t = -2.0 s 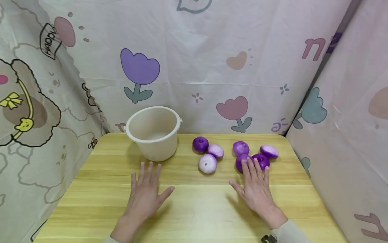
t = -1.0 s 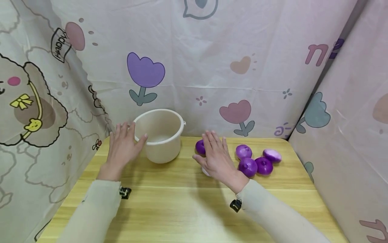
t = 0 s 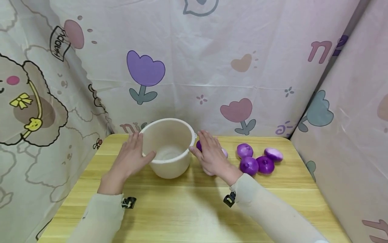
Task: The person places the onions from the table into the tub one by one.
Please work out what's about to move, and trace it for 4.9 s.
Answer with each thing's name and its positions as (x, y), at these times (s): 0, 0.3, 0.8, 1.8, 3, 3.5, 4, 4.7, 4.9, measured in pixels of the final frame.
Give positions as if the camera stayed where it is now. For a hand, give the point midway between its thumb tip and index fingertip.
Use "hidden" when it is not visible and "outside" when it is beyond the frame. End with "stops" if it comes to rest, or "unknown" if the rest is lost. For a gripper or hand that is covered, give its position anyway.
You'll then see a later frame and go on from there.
white plastic tub: (169, 147) (174, 159) (176, 172) stops
left hand: (142, 142) (149, 155) (147, 161) (141, 161) stops
right hand: (190, 140) (192, 146) (197, 156) (194, 157) (258, 154) (267, 159) (255, 162) (246, 167) (246, 166)

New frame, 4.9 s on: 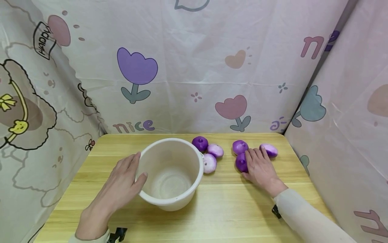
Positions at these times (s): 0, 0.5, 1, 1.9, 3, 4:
purple onion: (244, 162) (243, 162) (243, 157) (238, 148) (216, 137) (190, 142)
right hand: (241, 164) (242, 164) (243, 159) (238, 150) (215, 140) (189, 144)

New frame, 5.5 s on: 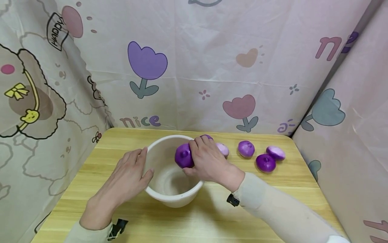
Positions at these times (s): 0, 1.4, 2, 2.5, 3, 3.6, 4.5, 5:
purple onion: (186, 156) (174, 191) stops
right hand: (183, 159) (186, 156) (188, 151) (211, 146) (240, 151) (256, 158) (253, 147) (244, 148)

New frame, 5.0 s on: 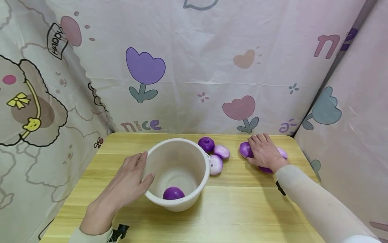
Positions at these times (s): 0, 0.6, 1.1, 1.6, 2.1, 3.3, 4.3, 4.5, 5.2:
light purple onion: (246, 150) (246, 149) (243, 147) (242, 140) (241, 137) (226, 132) (203, 137) (197, 140) (181, 160)
right hand: (245, 150) (245, 151) (241, 149) (240, 142) (239, 139) (225, 134) (202, 139) (195, 143) (178, 160)

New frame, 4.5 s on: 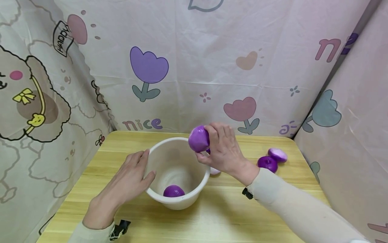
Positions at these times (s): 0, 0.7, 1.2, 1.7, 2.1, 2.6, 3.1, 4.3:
light purple onion: (199, 138) (183, 157) (182, 169) (183, 172) (184, 170) (188, 163) (188, 161) (191, 178)
right hand: (197, 142) (180, 159) (179, 171) (180, 174) (182, 171) (186, 164) (187, 160) (187, 156)

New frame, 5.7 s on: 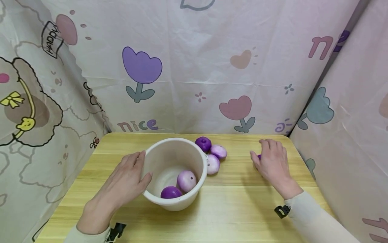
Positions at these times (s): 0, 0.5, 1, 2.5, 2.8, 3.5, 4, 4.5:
dark purple onion: (259, 159) (259, 159) (264, 163) (258, 159) (255, 154) (248, 146) (238, 142) (228, 140)
right hand: (254, 148) (268, 157) (264, 161) (256, 162) (253, 157) (247, 149) (238, 145) (227, 141)

